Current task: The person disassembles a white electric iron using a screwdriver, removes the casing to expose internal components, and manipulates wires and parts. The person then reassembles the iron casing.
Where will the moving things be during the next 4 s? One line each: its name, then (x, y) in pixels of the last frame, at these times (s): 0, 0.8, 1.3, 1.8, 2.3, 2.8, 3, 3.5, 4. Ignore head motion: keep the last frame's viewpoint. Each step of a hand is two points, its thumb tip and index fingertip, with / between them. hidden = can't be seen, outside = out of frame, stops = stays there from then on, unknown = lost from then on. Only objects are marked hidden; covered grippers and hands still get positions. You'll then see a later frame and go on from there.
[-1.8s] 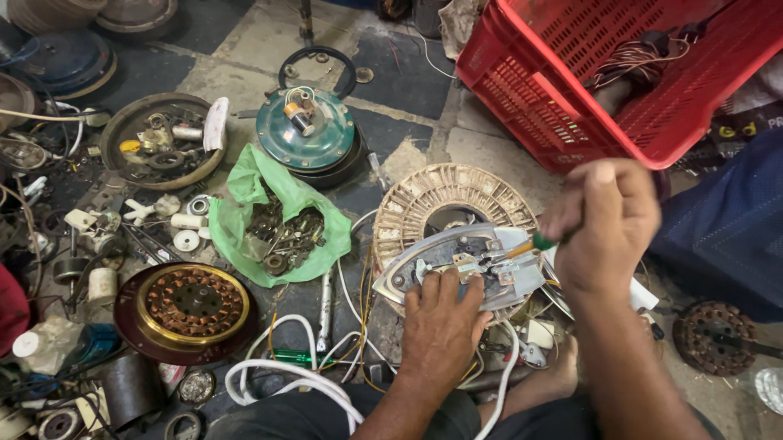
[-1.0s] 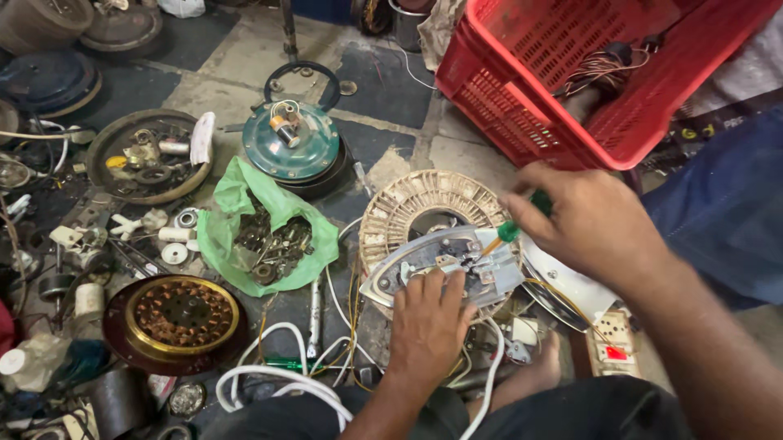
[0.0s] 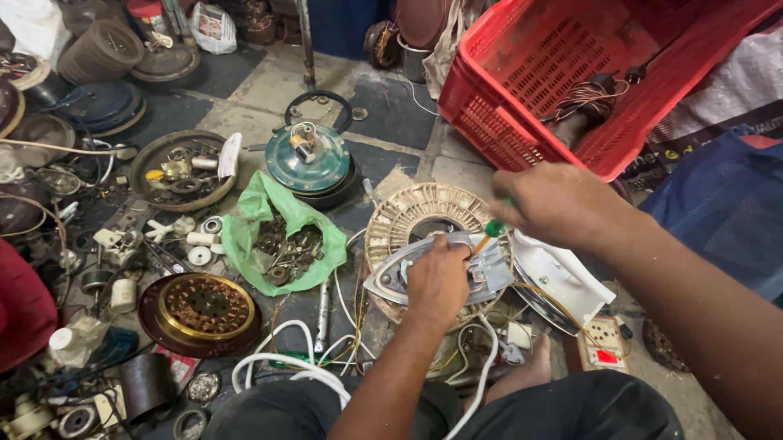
green-handled screwdriver with yellow shaft: (494, 227) (494, 228) (495, 232) (493, 231) (502, 234) (573, 297) (574, 293) (581, 299) (575, 326)
left hand: (467, 264)/(467, 259) (451, 259)/(456, 251) (458, 269)/(466, 258) (457, 271)/(463, 256) (461, 266)/(461, 260) (449, 267)/(448, 264) (445, 274)/(448, 265) (449, 290)/(453, 272) (441, 314)/(441, 314)
right hand: (491, 219)/(494, 202) (493, 225)/(494, 206) (494, 227)/(492, 208) (492, 230)/(489, 206) (518, 233)/(514, 216) (610, 315)/(608, 302) (611, 316)/(609, 305) (624, 316)/(621, 305) (619, 336)/(616, 326)

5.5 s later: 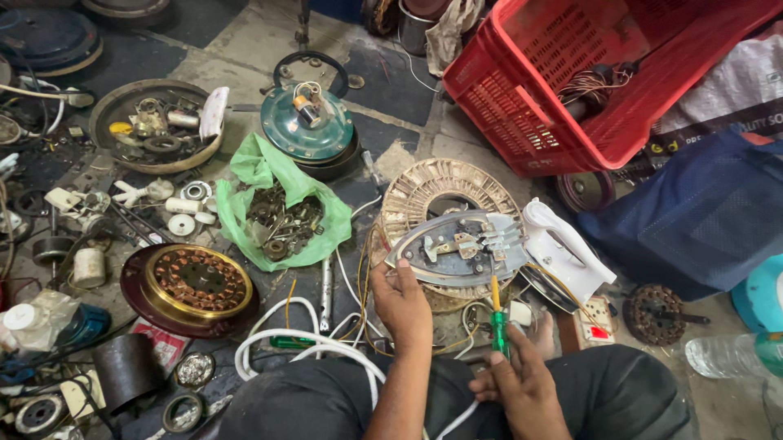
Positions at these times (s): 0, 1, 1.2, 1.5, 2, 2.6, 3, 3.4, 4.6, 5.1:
green-handled screwdriver with yellow shaft: (498, 320) (556, 250) (550, 257) (562, 274) (492, 260) (475, 265) (586, 212) (556, 216) (563, 266) (523, 223)
left hand: (402, 263)/(396, 260) (388, 276)/(376, 273) (388, 277)/(376, 274) (387, 277)/(376, 274) (390, 277)/(378, 276) (390, 275)/(377, 273) (395, 276)/(386, 264) (426, 235)/(437, 219) (249, 296)/(248, 297) (349, 229)/(354, 219)
right hand: (496, 357)/(507, 333) (599, 253)/(614, 233) (593, 259)/(606, 240) (614, 262)/(618, 237) (478, 257)/(480, 248) (474, 264)/(477, 248) (624, 192)/(640, 174) (592, 192)/(608, 175) (594, 237)/(580, 246) (593, 166)/(561, 198)

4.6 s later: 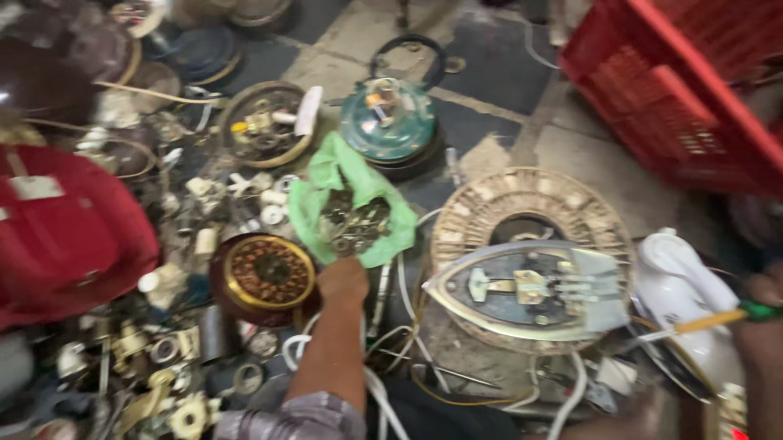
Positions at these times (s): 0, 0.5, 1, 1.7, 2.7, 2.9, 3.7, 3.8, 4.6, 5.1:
green-handled screwdriver with yellow shaft: (746, 313) (653, 264) (647, 272) (647, 274) (618, 266) (628, 258) (629, 242) (632, 242) (632, 249) (630, 254)
opened iron soleplate assembly: (529, 290) (529, 290) (544, 302) (543, 300) (541, 300) (541, 299) (547, 288) stops
left hand: (354, 272)/(354, 273) (430, 233)/(438, 222) (529, 279)/(583, 276) (551, 286)/(562, 284) (555, 279)/(563, 277) (556, 278)/(563, 276) (562, 265)/(579, 260) (565, 272)/(578, 260) stops
right hand: outside outside/(731, 236) outside/(728, 256) outside/(731, 260) (688, 210)/(648, 257) (740, 182)/(665, 211) (638, 236)/(643, 211) (640, 238)/(634, 211) (636, 254)/(636, 211) (650, 267)/(634, 232)

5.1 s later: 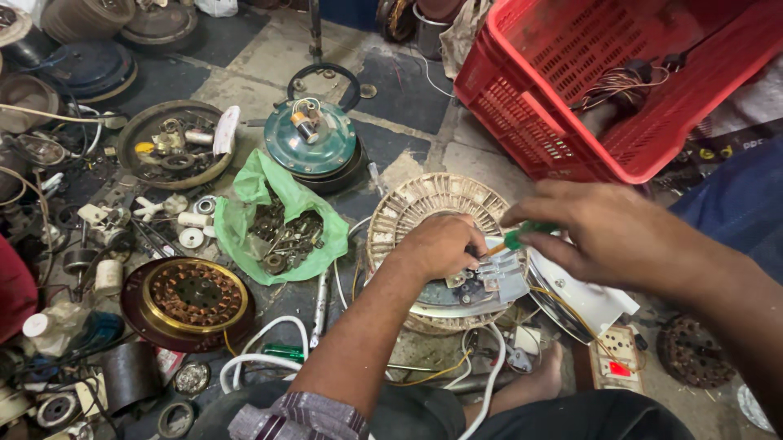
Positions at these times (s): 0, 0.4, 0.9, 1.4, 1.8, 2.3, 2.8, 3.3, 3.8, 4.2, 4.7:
green-handled screwdriver with yellow shaft: (514, 240) (596, 248) (597, 265) (593, 264) (602, 282) (587, 279) (575, 279) (572, 261) (692, 368) hidden hidden
yellow test wires with black plug: (418, 381) (418, 381) (418, 381) (418, 381) (418, 381) (418, 381) (418, 381) (418, 381) (418, 381) (418, 381) (347, 352)
left hand: (475, 270)/(480, 256) (463, 250)/(466, 247) (378, 221)/(373, 214) (289, 306)/(292, 300) (302, 315)/(306, 310) (443, 249)/(442, 240) (447, 249)/(444, 245) (447, 225)/(435, 225) (439, 366)/(425, 360) (440, 406)/(425, 399) (269, 326)/(241, 318)
right hand: (528, 247)/(515, 222) (632, 274)/(639, 254) (631, 292)/(627, 282) (632, 286)/(617, 279) (646, 296)/(634, 289) (630, 296)/(622, 291) (619, 296)/(609, 287) (611, 283)/(601, 275) (687, 385)/(702, 363) (659, 410)/(672, 394) (646, 388)/(667, 360)

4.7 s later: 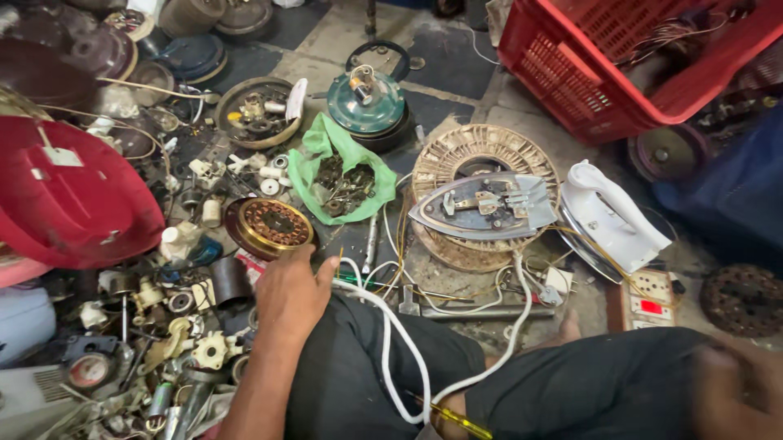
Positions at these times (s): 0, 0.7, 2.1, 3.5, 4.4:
yellow test wires with black plug: (398, 271) (471, 277) (438, 230) (453, 234) (530, 225)
left hand: (333, 260)/(311, 254) (459, 279)/(462, 273) (376, 275)/(373, 272) (433, 270)/(434, 263) (489, 237)/(497, 220)
right hand: (700, 348)/(727, 322) (481, 311)/(483, 297) (697, 311)/(702, 314) (573, 263)/(553, 257) (580, 266)/(584, 278)

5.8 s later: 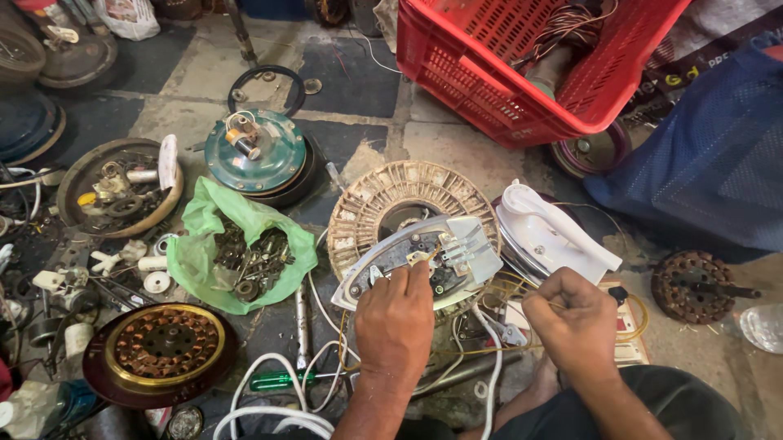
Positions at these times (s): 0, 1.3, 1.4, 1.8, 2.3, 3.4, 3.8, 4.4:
yellow test wires with black plug: (471, 284) (432, 342) (433, 339) (435, 339) (438, 356) (409, 331) (271, 330) (257, 326)
left hand: (419, 283)/(420, 264) (331, 339)/(327, 329) (342, 337)/(337, 327) (378, 313)/(375, 303) (381, 324)/(375, 315) (406, 334)/(413, 333) (268, 333)/(270, 337) (253, 329)/(258, 335)
right hand: (532, 298)/(537, 306) (542, 257)/(537, 260) (541, 255)/(536, 258) (506, 251)/(505, 246) (500, 258)/(504, 252) (434, 362)/(442, 354) (609, 274)/(608, 256) (591, 295)/(599, 278)

